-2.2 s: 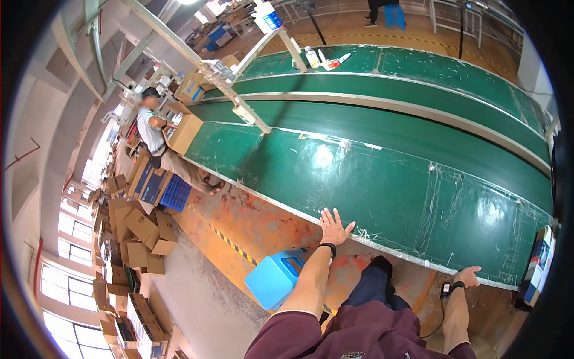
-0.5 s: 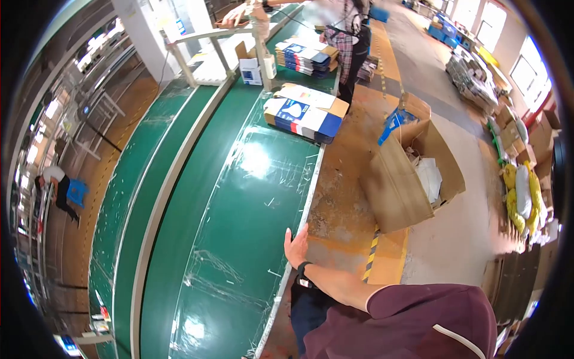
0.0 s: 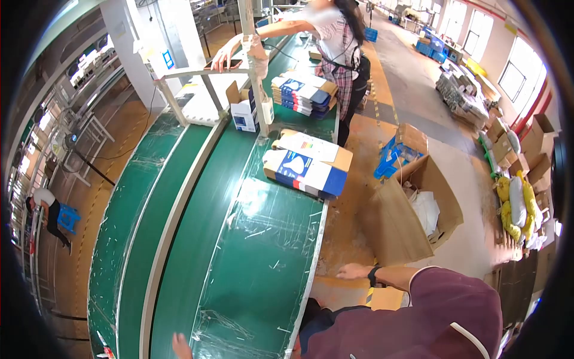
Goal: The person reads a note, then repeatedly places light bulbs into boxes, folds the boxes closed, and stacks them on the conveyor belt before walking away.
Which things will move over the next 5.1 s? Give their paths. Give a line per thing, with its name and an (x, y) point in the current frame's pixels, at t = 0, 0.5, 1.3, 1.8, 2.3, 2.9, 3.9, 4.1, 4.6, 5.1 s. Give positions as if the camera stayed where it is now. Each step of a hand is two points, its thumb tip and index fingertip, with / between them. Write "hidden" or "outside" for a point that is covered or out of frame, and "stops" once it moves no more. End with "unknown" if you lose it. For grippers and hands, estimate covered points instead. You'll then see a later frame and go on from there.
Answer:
blue and white light bulb box with bulb inside: (243, 110) (243, 110) (220, 141) (264, 253) (271, 253) (267, 283) (263, 283) (266, 285) (264, 285) (264, 289)
left hand: (182, 337)/(175, 333) (241, 155)/(227, 142) (227, 142)/(219, 150) (297, 252)/(287, 245) (272, 280)/(256, 258) (265, 279)/(265, 269) (261, 279)/(262, 279) (264, 278)/(267, 278) (273, 279)/(274, 279) (196, 312)/(175, 306)
right hand: (337, 277)/(339, 275) (372, 246)/(373, 251) (361, 194)/(358, 195) (281, 255)/(275, 233) (262, 236)/(258, 234) (266, 259)/(256, 244) (268, 282)/(258, 267) (286, 288)/(261, 268) (281, 286)/(259, 269) (257, 279)/(253, 276)

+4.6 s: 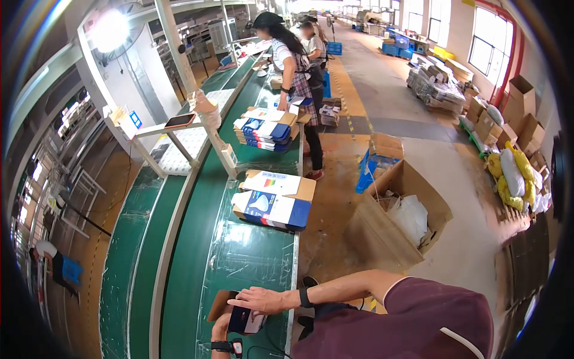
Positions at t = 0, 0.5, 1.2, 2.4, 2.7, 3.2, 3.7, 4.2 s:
blue and white light bulb box with bulb inside: (240, 316) (239, 320) (245, 319) (259, 323) outside outside outside outside
left hand: (249, 310)/(251, 311) (178, 340)/(161, 335) (267, 329)/(233, 321) outside outside outside outside outside
right hand: (255, 316)/(230, 303) (232, 311)/(228, 309) (243, 316)/(237, 311) (278, 319)/(272, 321) outside outside outside outside

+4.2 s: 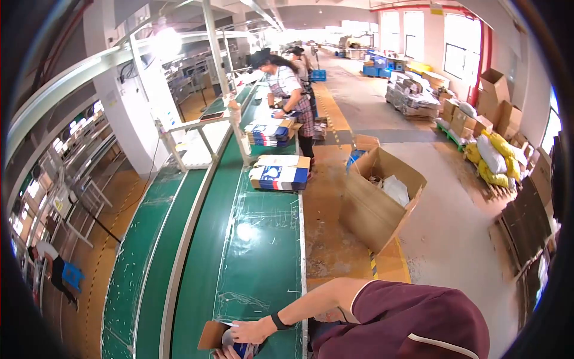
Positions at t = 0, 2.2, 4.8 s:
blue and white light bulb box with bulb inside: (231, 340) outside hidden
left hand: (245, 358)/(227, 345) outside unknown
right hand: (252, 346)/(239, 340) outside unknown

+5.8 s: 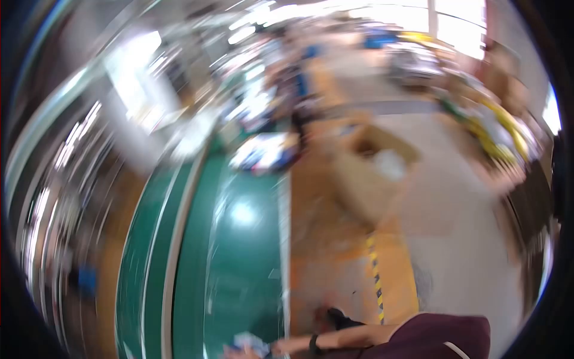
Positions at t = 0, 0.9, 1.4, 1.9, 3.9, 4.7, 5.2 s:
blue and white light bulb box with bulb inside: (248, 346) outside hidden hidden hidden hidden hidden
left hand: (245, 343)/(224, 347) outside unknown
right hand: (278, 355)/(280, 353) outside/(249, 352) unknown

